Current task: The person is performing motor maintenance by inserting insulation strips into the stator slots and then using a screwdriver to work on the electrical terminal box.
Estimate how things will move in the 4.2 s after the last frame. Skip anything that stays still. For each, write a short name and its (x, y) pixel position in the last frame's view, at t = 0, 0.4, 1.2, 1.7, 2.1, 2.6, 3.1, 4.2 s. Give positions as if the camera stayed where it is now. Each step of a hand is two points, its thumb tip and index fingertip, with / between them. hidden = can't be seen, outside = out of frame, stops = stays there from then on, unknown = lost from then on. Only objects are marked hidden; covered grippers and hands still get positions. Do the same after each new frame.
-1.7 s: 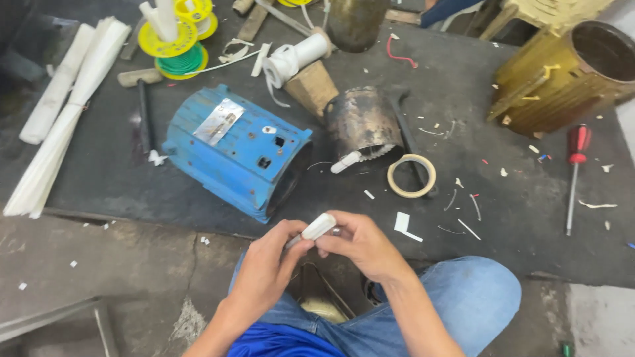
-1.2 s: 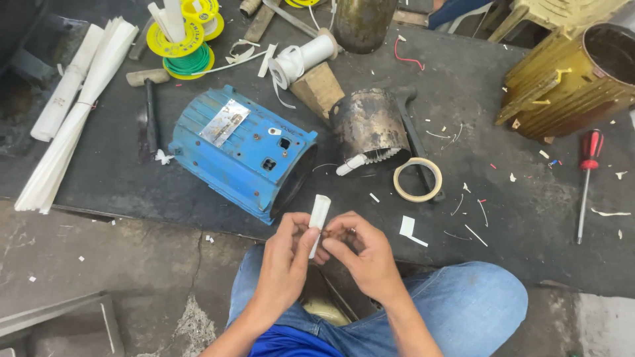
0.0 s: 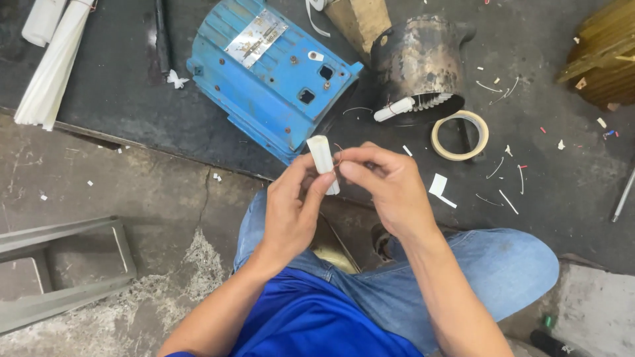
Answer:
short tied bundle of white insulation strips: (323, 164) (319, 153) (316, 120) (326, 60) (328, 61) (323, 61) (321, 64) (313, 82)
left hand: (332, 173)/(334, 159) (324, 158)/(332, 151) (323, 124)/(332, 119) (321, 67)/(310, 79) (325, 69)/(315, 59) (324, 76)/(315, 66) (319, 81)/(312, 78) (317, 54)/(317, 45)
right hand: (340, 165)/(338, 153) (335, 153)/(333, 150) (341, 135)/(337, 123) (335, 74)/(337, 68) (344, 84)/(344, 84) (330, 96)/(338, 87) (341, 101)/(343, 105) (338, 79)/(326, 82)

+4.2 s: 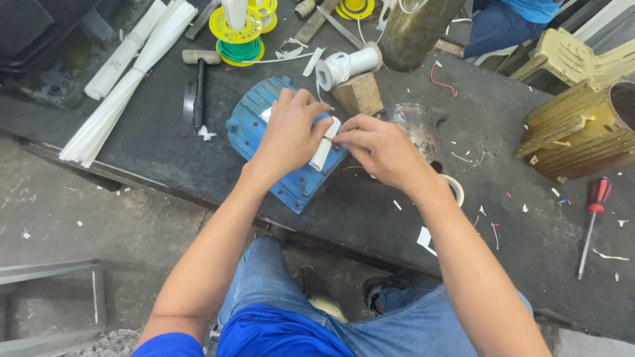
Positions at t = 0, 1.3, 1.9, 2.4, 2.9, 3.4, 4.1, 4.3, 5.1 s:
short tied bundle of white insulation strips: (325, 142) (326, 153) (323, 146) (320, 147) (320, 144) (319, 148) (300, 142) (300, 141) (310, 146)
left hand: (330, 122)/(330, 116) (326, 139)/(327, 123) (333, 134)/(336, 107) (327, 137)/(331, 128) (327, 142)/(334, 124) (330, 139)/(334, 130) (316, 189)/(335, 127) (323, 187)/(335, 128) (326, 185)/(335, 128)
right hand: (346, 141)/(337, 143) (335, 147)/(345, 149) (336, 146)/(338, 143) (335, 140)/(337, 144) (339, 157)/(336, 146) (339, 149)/(335, 147) (377, 186)/(374, 178) (346, 160)/(348, 149) (340, 149)/(343, 152)

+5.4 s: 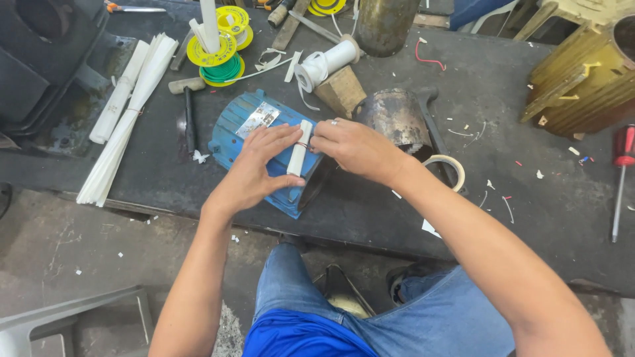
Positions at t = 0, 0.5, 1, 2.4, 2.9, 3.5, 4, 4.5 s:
short tied bundle of white insulation strips: (300, 148) (325, 109) stops
yellow varnished motor housing: (583, 79) (583, 79) (583, 79) (583, 79) outside (610, 61) (610, 59) (621, 53)
left hand: (306, 186)/(304, 131) (304, 175)/(291, 155) (230, 160)/(210, 144) (242, 131)/(215, 127) unknown
right hand: (317, 145)/(321, 148) (437, 197)/(433, 188) (448, 231)/(441, 216) (593, 215)/(594, 191) outside outside (625, 108)/(607, 64) (580, 207)/(584, 190)

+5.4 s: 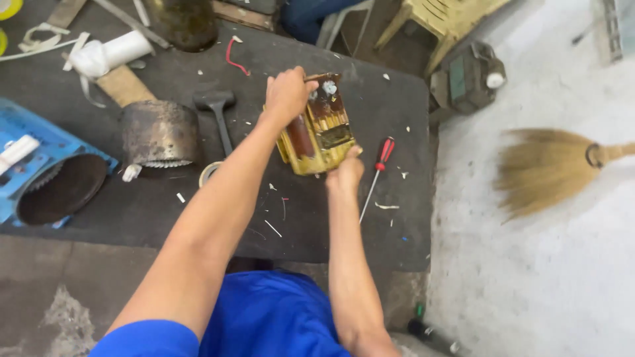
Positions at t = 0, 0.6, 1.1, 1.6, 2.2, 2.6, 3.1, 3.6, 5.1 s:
yellow varnished motor housing: (316, 125) (311, 163) (309, 155) (313, 153) (311, 155) (302, 158) (317, 153) stops
red and black handled screwdriver: (378, 174) (378, 174) (378, 174) (378, 174) (378, 174) (378, 174) (381, 172) (407, 178) (325, 175)
left hand: (316, 85)/(303, 87) (310, 218)/(314, 207) (313, 200)/(318, 192) (316, 197)/(320, 185) (313, 197)/(319, 192) (309, 198)/(319, 194) (292, 225)/(300, 225) (278, 198)/(289, 198) (328, 192)/(329, 193)
right hand: (358, 143)/(346, 146) (309, 112)/(313, 114) (329, 205)/(327, 193) (323, 205)/(323, 199) (322, 197)/(329, 188) (320, 201)/(320, 185) (378, 176)/(388, 182) (397, 180)/(390, 179) (309, 144)/(326, 157)

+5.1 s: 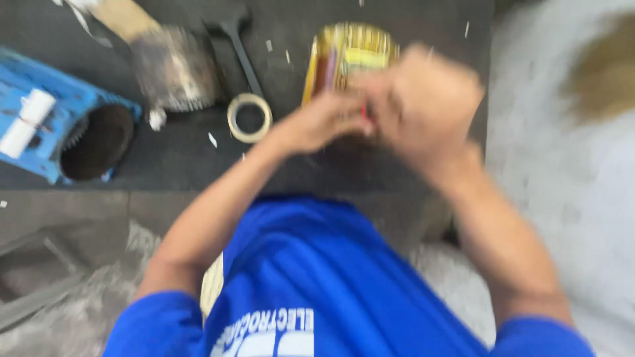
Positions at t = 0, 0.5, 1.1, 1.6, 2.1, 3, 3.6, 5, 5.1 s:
red and black handled screwdriver: (368, 111) (407, 66) (395, 63) (386, 61) (384, 55) (402, 58) (462, 109) (430, 131) (430, 125)
left hand: (372, 131)/(372, 131) (416, 82)/(395, 91) (413, 40)/(391, 63) (411, 68)/(381, 88) (403, 65)/(383, 94) (415, 71)/(392, 85) (445, 114)/(414, 130) (433, 142)/(406, 141) (427, 139)/(405, 138)
right hand: (354, 75)/(374, 90) outside/(419, 25) (251, 104)/(296, 104) unknown

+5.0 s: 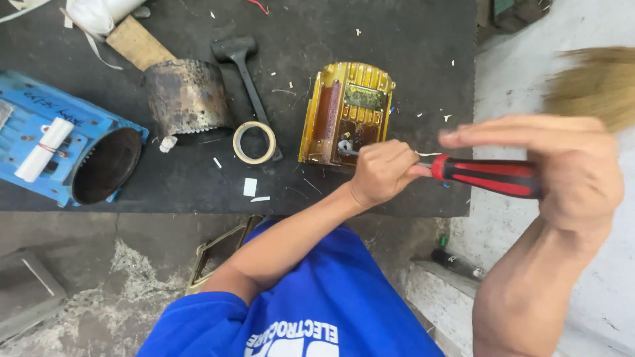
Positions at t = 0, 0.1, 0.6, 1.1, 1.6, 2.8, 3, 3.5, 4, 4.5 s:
red and black handled screwdriver: (431, 167) (430, 160) (438, 147) (442, 161) (433, 183) (436, 177) (440, 183) (450, 176) (463, 175) (452, 166)
left hand: (432, 172)/(406, 169) (426, 170)/(405, 167) (437, 152)/(411, 154) (442, 170)/(410, 164) (436, 190)/(405, 181) (439, 186)/(409, 175) (441, 191)/(410, 179) (431, 178)/(394, 166) (444, 177)/(403, 165) (436, 170)/(396, 166)
right hand: (530, 146)/(469, 133) (562, 153)/(486, 138) (529, 155)/(504, 140) (512, 150)/(503, 167) (516, 177)/(500, 198) (518, 175)/(497, 200) (526, 182)/(504, 205) (551, 172)/(524, 202) (577, 170)/(543, 200) (547, 145)/(524, 175)

